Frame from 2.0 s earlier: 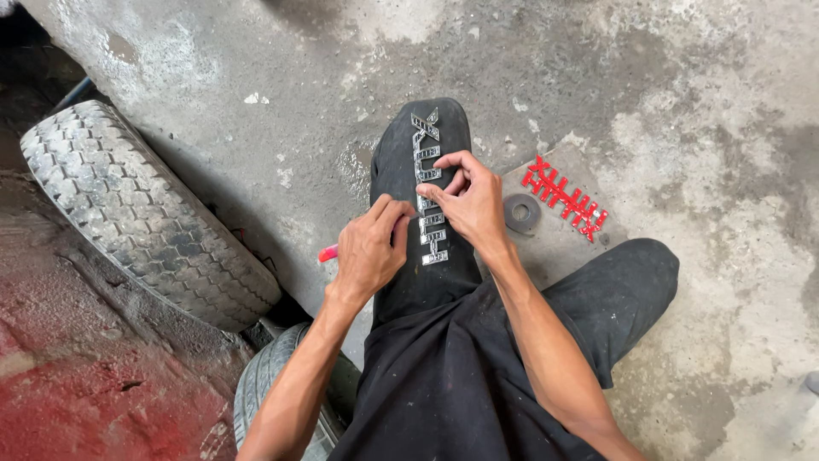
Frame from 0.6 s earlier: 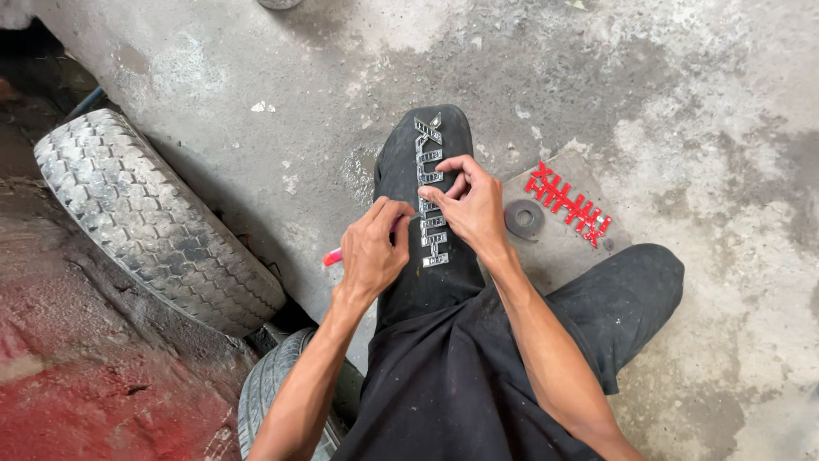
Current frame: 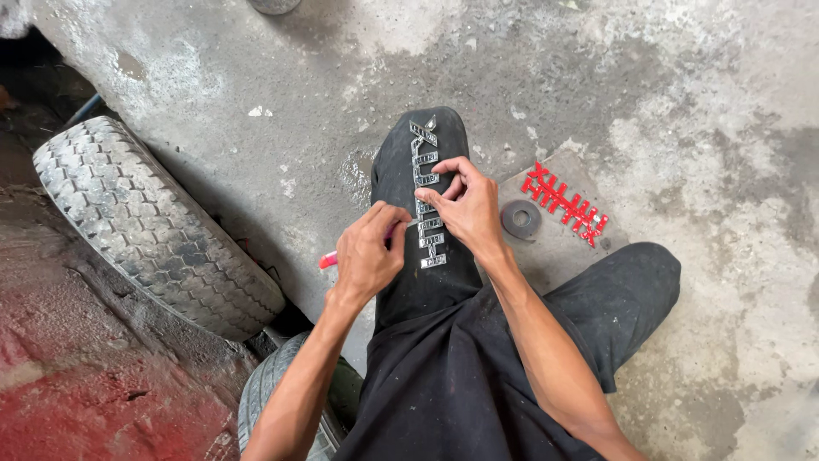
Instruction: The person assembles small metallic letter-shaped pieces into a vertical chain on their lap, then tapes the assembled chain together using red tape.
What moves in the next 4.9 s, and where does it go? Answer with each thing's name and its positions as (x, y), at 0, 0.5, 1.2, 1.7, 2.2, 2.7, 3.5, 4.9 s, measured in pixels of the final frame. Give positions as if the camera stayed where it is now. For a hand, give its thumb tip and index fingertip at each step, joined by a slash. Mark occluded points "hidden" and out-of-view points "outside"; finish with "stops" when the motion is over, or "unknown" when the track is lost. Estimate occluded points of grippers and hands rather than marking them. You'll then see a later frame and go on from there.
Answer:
chrome emblem strip: (426, 193) (406, 188) (368, 163) (355, 152) (382, 151) (364, 147) (415, 200) (423, 236)
pink and red utility knife: (360, 246) (345, 232) (315, 202) (294, 190) (321, 208) (311, 151) (343, 205) (362, 249)
left hand: (401, 223)/(404, 218) (395, 221)/(397, 210) (338, 191)/(330, 198) (349, 181)/(345, 175) (355, 199)/(337, 187) (342, 154)/(335, 134) (379, 179)/(376, 174) (391, 219)/(390, 214)
right hand: (417, 192)/(436, 173) (395, 185)/(416, 165) (359, 162)/(379, 142) (345, 148)/(366, 128) (378, 132)/(402, 131) (382, 152)/(384, 128) (411, 184)/(420, 191) (420, 219)/(428, 229)

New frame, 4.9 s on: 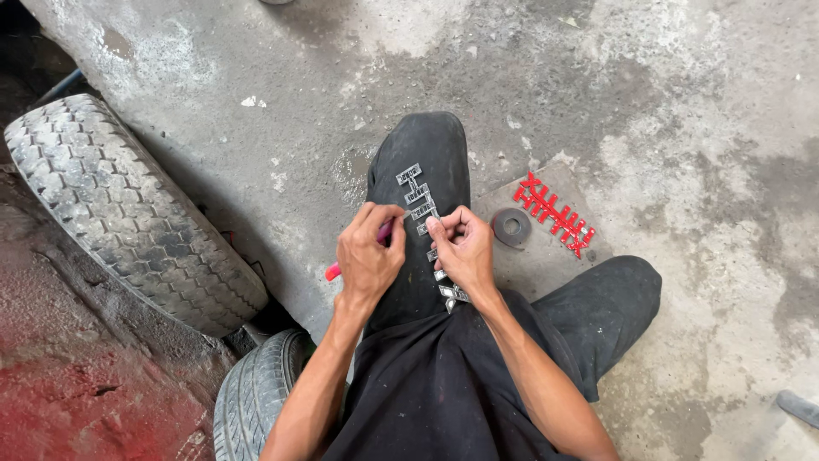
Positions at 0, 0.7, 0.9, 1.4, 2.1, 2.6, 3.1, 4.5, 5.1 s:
chrome emblem strip: (431, 238) (445, 248) (445, 250) (448, 247) (437, 238) (417, 223) (413, 224) (409, 226) (405, 235)
pink and red utility knife: (362, 250) (375, 262) (381, 265) (379, 258) (379, 228) (358, 227) (362, 230) (371, 219) (363, 229)
left hand: (398, 216)/(398, 211) (413, 231)/(414, 228) (416, 234)/(417, 229) (418, 232)/(417, 225) (415, 214)/(407, 210) (388, 214)/(384, 224) (386, 218)/(375, 231) (396, 196)/(381, 220) (392, 202)/(387, 228)
right hand: (429, 219)/(437, 231) (440, 228)/(449, 240) (441, 231)/(450, 245) (442, 226)/(450, 239) (443, 218)/(438, 222) (421, 228)/(424, 207) (416, 221)/(421, 216) (414, 238)/(419, 235) (416, 243)/(414, 231)

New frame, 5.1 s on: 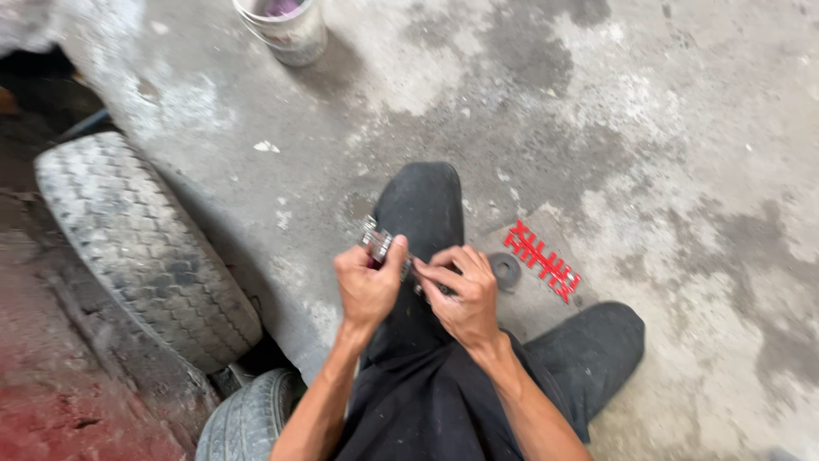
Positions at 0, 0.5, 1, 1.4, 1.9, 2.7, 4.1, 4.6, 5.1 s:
chrome emblem strip: (411, 268) (404, 270) (396, 263) (391, 242) (402, 247) (406, 253) (404, 259) (404, 260) (409, 263)
pink and red utility knife: (372, 261) (365, 271) (356, 281) (351, 265) (368, 275) (356, 269) (357, 275) (353, 270) (362, 278)
left hand: (400, 238)/(394, 262) (395, 248)/(381, 270) (375, 220)/(381, 246) (367, 211)/(376, 225) (384, 228)/(393, 242) (391, 235)/(399, 243) (395, 239)/(400, 250) (387, 231)/(398, 243) (398, 241)/(402, 253)
right hand: (420, 275)/(419, 264) (407, 278)/(409, 265) (434, 267)/(436, 278) (440, 254)/(441, 235) (416, 257)/(417, 243) (415, 269)/(422, 250) (412, 265)/(421, 264) (435, 277)/(442, 257) (419, 270)/(425, 263)

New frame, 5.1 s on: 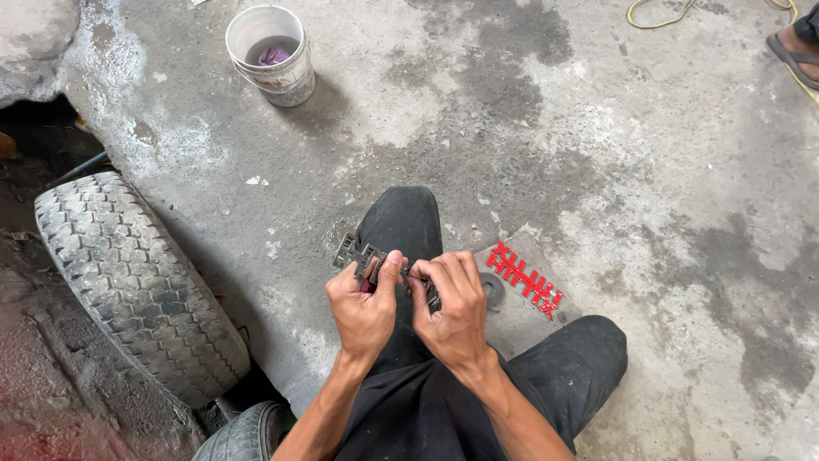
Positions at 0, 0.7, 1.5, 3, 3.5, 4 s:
chrome emblem strip: (404, 271) (386, 285) (359, 327) (346, 294) (346, 307) (345, 306)
pink and red utility knife: (366, 286) (351, 287) hidden (293, 312) (285, 308) (283, 307)
left hand: (395, 253)/(398, 264) (379, 256)/(385, 275) (356, 268)/(352, 303) (326, 296)/(323, 293) (324, 292)/(322, 288) (320, 292)/(319, 288)
right hand: (413, 277)/(418, 270) (394, 309)/(389, 296) (358, 325)/(355, 312) (363, 283)/(391, 265) (348, 282)/(374, 249) (343, 283)/(367, 251)

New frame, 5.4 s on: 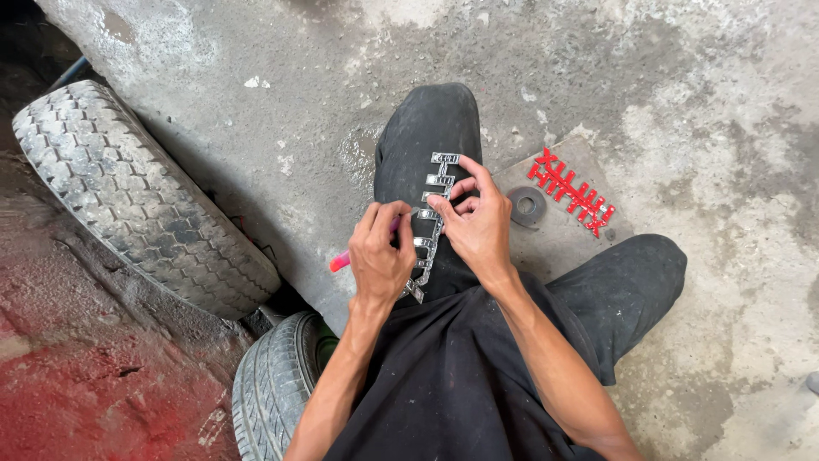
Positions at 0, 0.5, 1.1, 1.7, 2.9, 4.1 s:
right hand: (429, 198)/(456, 159) (430, 196)/(458, 156) (429, 193)/(455, 153) (428, 194)/(454, 155) (433, 199)/(463, 149) (435, 199)/(472, 176)

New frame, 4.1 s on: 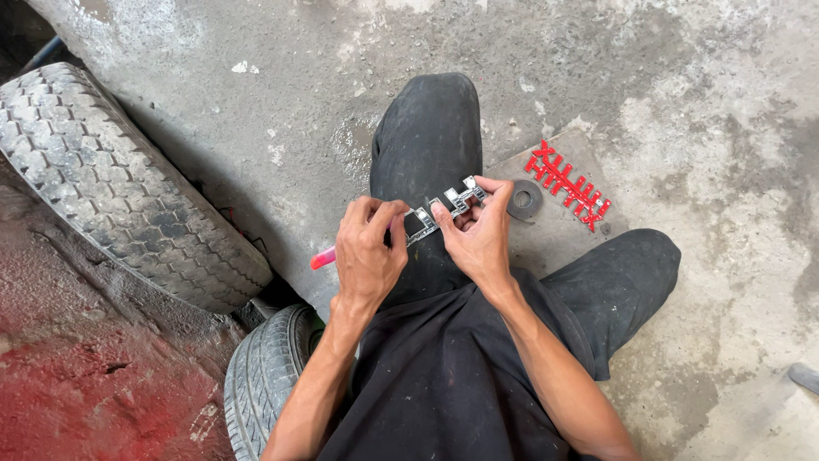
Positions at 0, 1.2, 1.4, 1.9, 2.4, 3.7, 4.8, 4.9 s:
chrome emblem strip: (420, 223) (418, 221) (419, 220) (419, 220) (420, 224) (421, 222) (434, 232) (435, 226)
pink and red utility knife: (353, 245) (352, 237) (353, 236) (354, 230) (354, 229) (354, 217) (328, 237) (352, 261)
left hand: (398, 217)/(403, 208) (399, 211)/(404, 204) (399, 211)/(404, 204) (407, 220)/(415, 213) (406, 213)/(409, 208) (403, 200)/(403, 188) (380, 218)/(361, 223) (399, 252)/(386, 243)
right hand: (435, 205)/(473, 182) (434, 203)/(472, 181) (435, 202)/(473, 180) (433, 202)/(471, 178) (434, 206)/(471, 183) (437, 204)/(475, 181) (473, 189)/(493, 169) (475, 184)/(493, 159)

